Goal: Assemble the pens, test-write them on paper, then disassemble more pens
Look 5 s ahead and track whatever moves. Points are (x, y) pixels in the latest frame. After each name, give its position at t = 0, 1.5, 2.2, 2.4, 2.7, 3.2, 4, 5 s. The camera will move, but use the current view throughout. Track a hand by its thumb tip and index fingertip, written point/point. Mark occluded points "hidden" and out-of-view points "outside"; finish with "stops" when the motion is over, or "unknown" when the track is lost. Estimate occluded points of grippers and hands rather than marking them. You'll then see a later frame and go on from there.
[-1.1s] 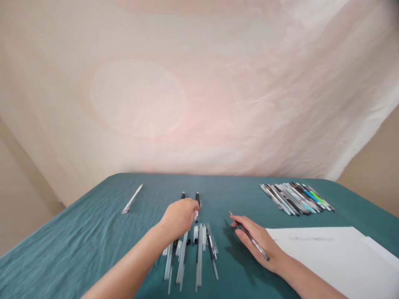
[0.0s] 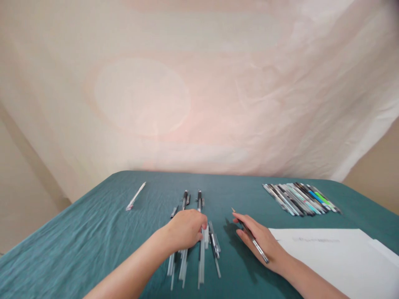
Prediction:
black-grip gel pen: (251, 238) (247, 227) (264, 209) (262, 210) (260, 212) (260, 216) (246, 226) (241, 235)
clear pen cap with black clip: (174, 213) (174, 213) (174, 213) (174, 213) (174, 212) (174, 211) (208, 219) (217, 229)
left hand: (200, 235)/(205, 230) (246, 278)/(242, 253) (242, 272)/(242, 255) unknown
right hand: (242, 232)/(234, 217) (248, 224)/(238, 207) (262, 205)/(260, 192) (260, 207)/(259, 194) (259, 209)/(258, 196) (258, 211)/(257, 199) (246, 229)/(238, 223) (243, 238)/(234, 233)

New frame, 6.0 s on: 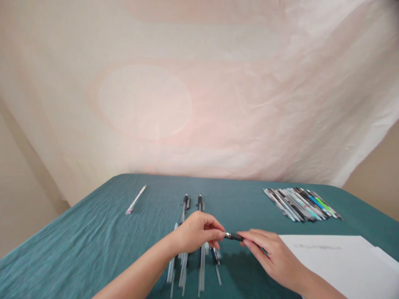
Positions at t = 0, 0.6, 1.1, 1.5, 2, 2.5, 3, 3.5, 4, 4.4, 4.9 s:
black-grip gel pen: (247, 242) (247, 236) (246, 234) (249, 231) (247, 231) (246, 234) stops
clear pen cap with black clip: (226, 235) (230, 231) (229, 228) (208, 205) (195, 189) (185, 194) (181, 196) (169, 215) stops
clear pen cap with black clip: (188, 203) (188, 203) (188, 203) (188, 203) (188, 203) (188, 203) (188, 203) (188, 203) (188, 203) (190, 205) (203, 199)
left hand: (226, 236)/(226, 236) (229, 233)/(230, 230) (227, 228)/(229, 227) (207, 207)/(208, 205) (194, 189)/(194, 191) (183, 196)/(186, 193) (181, 199)/(184, 197) (172, 208)/(171, 213) (189, 210)/(193, 201) (190, 211)/(195, 204) (202, 201)/(205, 198)
right hand: (249, 244)/(239, 240) (255, 243)/(241, 232) (255, 242)/(242, 231) (252, 235)/(243, 226) (249, 236)/(242, 228) (248, 239)/(241, 232) (247, 239)/(240, 233) stops

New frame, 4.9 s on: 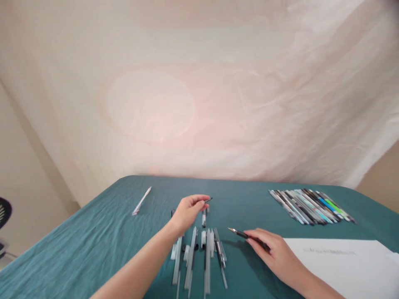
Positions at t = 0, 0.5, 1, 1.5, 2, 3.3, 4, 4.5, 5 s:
clear pen cap with black clip: (207, 200) (224, 221) (227, 225) (229, 230) (234, 234) (213, 214) stops
left hand: (206, 203)/(210, 200) (224, 217)/(223, 218) (225, 217)/(226, 223) (225, 221)/(233, 225) (229, 226)/(239, 234) (219, 209)/(216, 209) (202, 199)/(201, 205) (184, 204)/(187, 202) (175, 207)/(174, 207)
right hand: (252, 242)/(244, 237) (253, 241)/(245, 236) (252, 244)/(244, 237) (251, 246)/(242, 238) (256, 250)/(242, 239) (252, 235)/(246, 229) (253, 237)/(246, 232) (252, 239)/(245, 233) (252, 240)/(245, 234)

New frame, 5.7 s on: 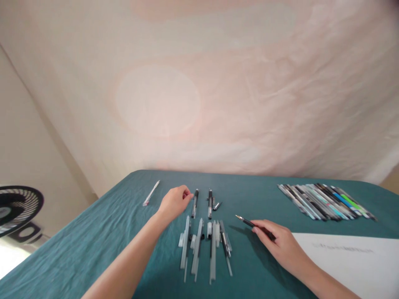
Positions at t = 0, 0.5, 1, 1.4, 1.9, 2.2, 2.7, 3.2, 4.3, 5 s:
black-grip gel pen: (256, 227) (256, 226) (257, 225) (257, 225) (256, 227) (256, 231) (258, 232) (259, 231) (258, 227) (269, 215)
clear pen cap with black clip: (217, 206) (217, 206) (222, 207) (229, 212) (231, 217) (235, 222) (242, 226) (242, 226) (241, 221) (231, 209)
left hand: (191, 196)/(190, 198) (211, 210)/(215, 210) (220, 209)/(219, 206) (226, 213)/(229, 212) (229, 218)/(232, 218) (233, 223)/(237, 222) (238, 225)/(241, 226) (238, 225)/(242, 226) (236, 220)/(239, 221) (228, 209)/(233, 208)
right hand: (257, 231)/(250, 224) (258, 230)/(251, 223) (260, 229)/(252, 223) (260, 229)/(252, 224) (259, 230)/(251, 225) (259, 234)/(250, 228) (262, 236)/(253, 228) (264, 236)/(254, 228) (264, 232)/(261, 231) (270, 218)/(267, 219)

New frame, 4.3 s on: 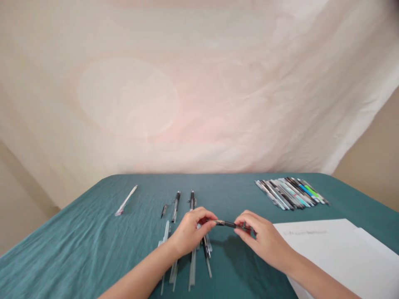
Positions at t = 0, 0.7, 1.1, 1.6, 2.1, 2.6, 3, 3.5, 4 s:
black-grip gel pen: (236, 226) (246, 213) (241, 218) (238, 219) (239, 218) (273, 184) (273, 185) (258, 190) (233, 224)
clear pen cap with black clip: (219, 223) (210, 211) (214, 217) (206, 208) (203, 205) (205, 211) (207, 213) (201, 203) (210, 213)
black-grip gel pen: hidden hidden hidden hidden hidden (266, 191) (269, 192) (258, 196) (232, 235)
left hand: (215, 222)/(218, 222) (206, 211)/(213, 209) (212, 218)/(215, 217) (206, 212)/(206, 210) (204, 208)/(204, 206) (204, 208)/(210, 206) (206, 212)/(211, 209) (206, 207)/(209, 207) (216, 214)/(222, 216)
right hand: (241, 231)/(238, 230) (246, 216)/(244, 217) (242, 219)/(239, 224) (240, 220)/(238, 226) (240, 219)/(237, 221) (271, 189)/(272, 193) (267, 190)/(273, 194) (256, 191)/(258, 199) (227, 234)/(233, 240)

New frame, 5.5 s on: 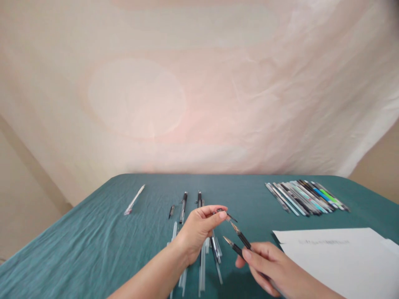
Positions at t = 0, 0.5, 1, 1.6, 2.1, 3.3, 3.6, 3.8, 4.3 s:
black-grip gel pen: (251, 248) (251, 250) (252, 251) (252, 251) (258, 241) (256, 233) (270, 192) (273, 190) (249, 207)
clear pen cap with black clip: (225, 213) (229, 219) (233, 224) (228, 217) (225, 212) (231, 221) (206, 210) (206, 207) (179, 198)
black-grip gel pen: (251, 262) (251, 263) (252, 264) (252, 262) (260, 259) (261, 251) (268, 207) (270, 192) hidden
left hand: (225, 214)/(226, 210) (232, 221)/(234, 215) (231, 220)/(235, 216) (223, 210)/(227, 209) (219, 209)/(224, 211) (224, 214)/(226, 209) (214, 215)/(210, 197) (213, 211)/(208, 197) (187, 200)/(188, 200)
right hand: (242, 248)/(239, 269) (241, 248)/(237, 268) (241, 247)/(237, 269) (242, 247)/(237, 267) (246, 242)/(241, 252) (247, 229)/(248, 247) (267, 194)/(269, 198) (271, 191)/(273, 191) (249, 208)/(248, 211)

